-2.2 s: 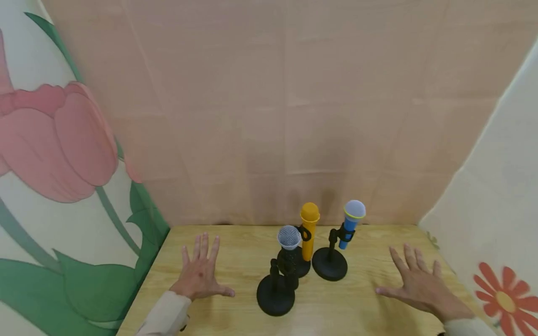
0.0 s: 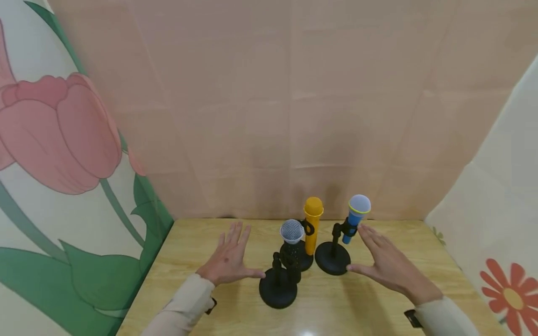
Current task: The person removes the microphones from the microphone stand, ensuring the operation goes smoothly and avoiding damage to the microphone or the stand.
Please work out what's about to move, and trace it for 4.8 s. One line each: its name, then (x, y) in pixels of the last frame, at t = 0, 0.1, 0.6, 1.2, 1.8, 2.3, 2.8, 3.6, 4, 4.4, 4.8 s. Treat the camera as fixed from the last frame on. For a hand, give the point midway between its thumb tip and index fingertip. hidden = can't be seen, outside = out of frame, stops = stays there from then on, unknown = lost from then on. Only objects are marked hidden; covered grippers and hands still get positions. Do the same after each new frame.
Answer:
left hand: (267, 249) (269, 248) (278, 245) (291, 253) stops
right hand: (363, 246) (361, 246) (347, 244) (325, 244) (313, 244) (303, 244) (301, 243) (299, 241) (299, 238) (299, 234) (300, 232)

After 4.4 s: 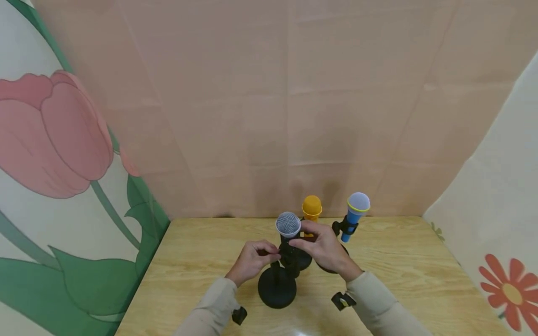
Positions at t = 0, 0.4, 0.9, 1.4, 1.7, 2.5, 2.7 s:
black microphone with silver mesh head: (290, 246) (290, 243) (289, 238) (289, 233) (289, 231) (290, 220) (301, 199)
right hand: (298, 235) (298, 233) (298, 228) (298, 222) (298, 218) (303, 202) (313, 184)

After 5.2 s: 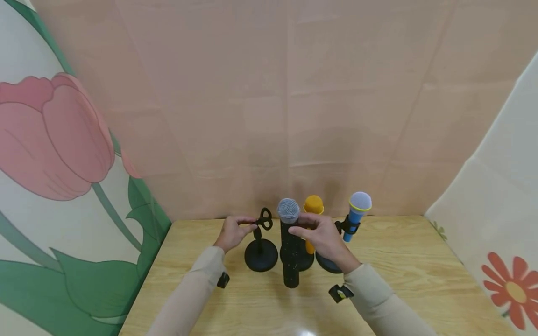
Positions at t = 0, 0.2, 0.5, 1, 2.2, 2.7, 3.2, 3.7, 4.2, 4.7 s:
black microphone with silver mesh head: (290, 244) (288, 245) (284, 249) (279, 256) (268, 268) (265, 271) (262, 272) (259, 273) (258, 275) hidden
black microphone stand with round base: (260, 244) (260, 241) (258, 236) (256, 230) (254, 222) (254, 221) (255, 219) (254, 218) (254, 218) hidden
left hand: (267, 224) (266, 221) (264, 216) (262, 210) (261, 203) stops
right hand: (300, 224) (298, 224) (293, 228) (288, 232) (277, 241) (275, 243) (272, 246) (268, 247) (270, 250) unknown

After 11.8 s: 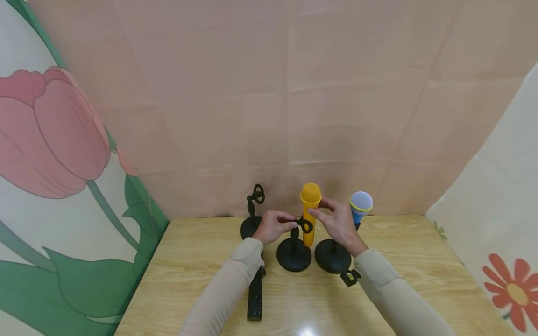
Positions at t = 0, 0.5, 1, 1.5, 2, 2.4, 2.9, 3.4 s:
yellow toy microphone: (309, 214) (311, 210) (311, 206) (311, 202) (312, 198) (313, 193) (320, 182) (326, 179)
right hand: (319, 205) (320, 201) (321, 197) (322, 192) (323, 188) (325, 183) (331, 174) (339, 170)

